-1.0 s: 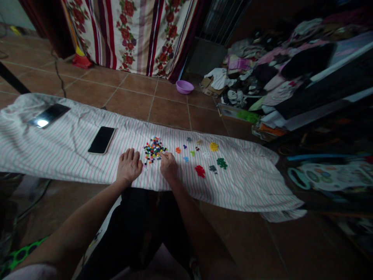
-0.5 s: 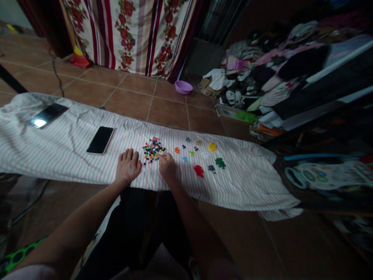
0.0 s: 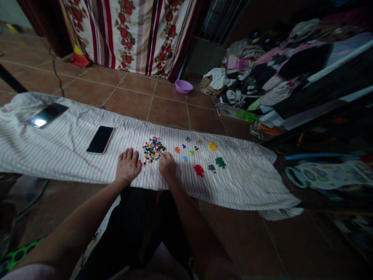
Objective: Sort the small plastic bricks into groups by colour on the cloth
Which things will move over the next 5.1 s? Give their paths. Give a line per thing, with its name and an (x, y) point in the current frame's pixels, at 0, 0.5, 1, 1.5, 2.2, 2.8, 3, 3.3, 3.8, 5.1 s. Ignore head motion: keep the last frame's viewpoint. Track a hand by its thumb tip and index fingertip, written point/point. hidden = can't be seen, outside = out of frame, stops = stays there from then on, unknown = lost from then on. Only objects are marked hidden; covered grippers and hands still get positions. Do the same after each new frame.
left hand: (139, 160)/(138, 153) (139, 160)/(138, 153) (139, 160)/(139, 153) (139, 160)/(138, 153) (140, 160)/(140, 153) (143, 163)/(147, 158) (144, 160)/(145, 159) (142, 161)/(145, 160) (143, 162)/(146, 163) (143, 163)/(147, 163)
right hand: (162, 158)/(158, 152) (160, 156)/(158, 150) (160, 155)/(156, 152) (155, 154)/(154, 151) (154, 154)/(151, 152) (148, 159)/(144, 156) (148, 159)/(144, 157) (147, 159)/(145, 159) stops

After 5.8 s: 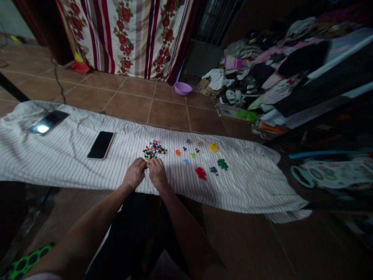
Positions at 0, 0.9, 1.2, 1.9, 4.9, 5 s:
left hand: (143, 167)/(148, 168) (144, 167)/(148, 164) (144, 167)/(150, 161) (146, 165)/(148, 162) (156, 155)/(156, 156) (154, 153)/(154, 156)
right hand: (148, 164)/(146, 167) (149, 162)/(147, 161) (149, 163)/(147, 161) (149, 164)/(145, 160) (157, 155)/(151, 158) (157, 154)/(151, 159)

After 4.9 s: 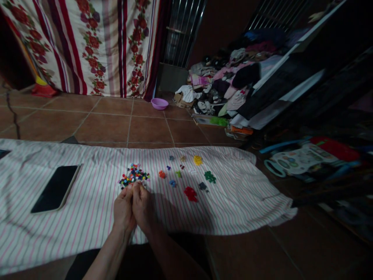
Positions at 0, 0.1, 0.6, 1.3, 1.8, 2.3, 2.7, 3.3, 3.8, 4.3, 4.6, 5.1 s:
left hand: (133, 185)/(134, 186) (131, 184)/(132, 187) (131, 183)/(132, 185) (120, 186)/(124, 177) (125, 181)/(127, 175) (116, 183)/(118, 180) (128, 197)/(128, 182) (125, 185)/(127, 186) (125, 184)/(129, 183) (121, 179)/(123, 177) (126, 182)/(129, 175) (126, 183)/(130, 177)
right hand: (135, 184)/(128, 191) (134, 184)/(127, 192) (135, 187)/(130, 192) (143, 178)/(140, 172) (135, 183)/(128, 178) (137, 184)/(136, 181) (133, 193)/(132, 181) (140, 183)/(134, 180) (139, 182)/(129, 181) (140, 178)/(136, 173) (137, 180)/(133, 176) (134, 180)/(133, 180)

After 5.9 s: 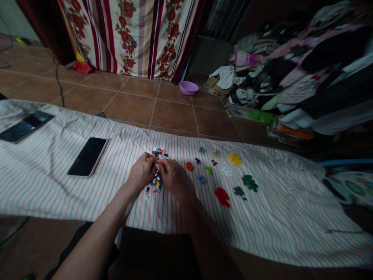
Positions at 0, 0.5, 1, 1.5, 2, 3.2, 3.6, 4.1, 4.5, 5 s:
small red plastic brick: hidden hidden hidden hidden hidden (155, 165) (160, 163) (185, 171) (220, 183) (216, 191)
right hand: (160, 165)/(157, 165) (157, 166)/(156, 164) (160, 164)/(157, 165) (162, 164)/(157, 163) (160, 163)/(156, 162) (157, 167)/(155, 166) (162, 165)/(159, 164) (186, 174)/(184, 174) (221, 188)/(218, 185) (225, 198)/(217, 194)

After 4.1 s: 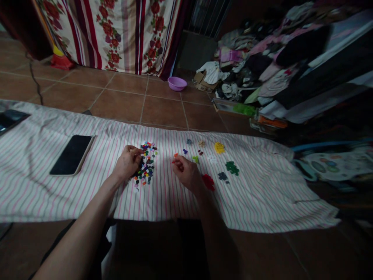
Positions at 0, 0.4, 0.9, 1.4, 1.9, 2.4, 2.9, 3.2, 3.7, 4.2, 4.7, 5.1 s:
small red plastic brick: (173, 162) (206, 171) (203, 178) hidden hidden hidden hidden hidden hidden hidden hidden hidden
small red plastic brick: hidden hidden hidden hidden hidden hidden (150, 149) (150, 148) (157, 148) (168, 153) (196, 164) (208, 173)
right hand: (174, 164)/(172, 165) (207, 175)/(205, 173) (211, 183)/(204, 181) (190, 163)/(186, 163) (161, 149)/(153, 141) (150, 147)/(147, 144) (151, 151)/(149, 150) (149, 151)/(149, 150) (157, 150)/(156, 148) (169, 155)/(165, 154) (196, 168)/(194, 165) (210, 176)/(207, 174)

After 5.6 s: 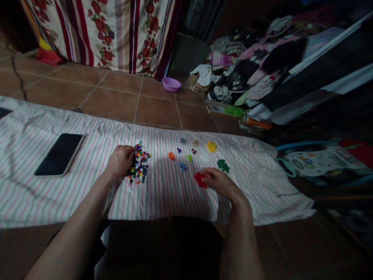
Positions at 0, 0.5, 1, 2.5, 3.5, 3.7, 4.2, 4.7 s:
small red plastic brick: hidden hidden hidden (142, 148) (151, 146) (154, 146) (161, 155) (194, 163)
right hand: (201, 179)/(198, 178) (200, 167)/(196, 167) (161, 152)/(156, 152) (143, 148)/(138, 148) (151, 145)/(152, 145) (154, 144)/(156, 145) (161, 158)/(161, 156) (193, 165)/(194, 165)

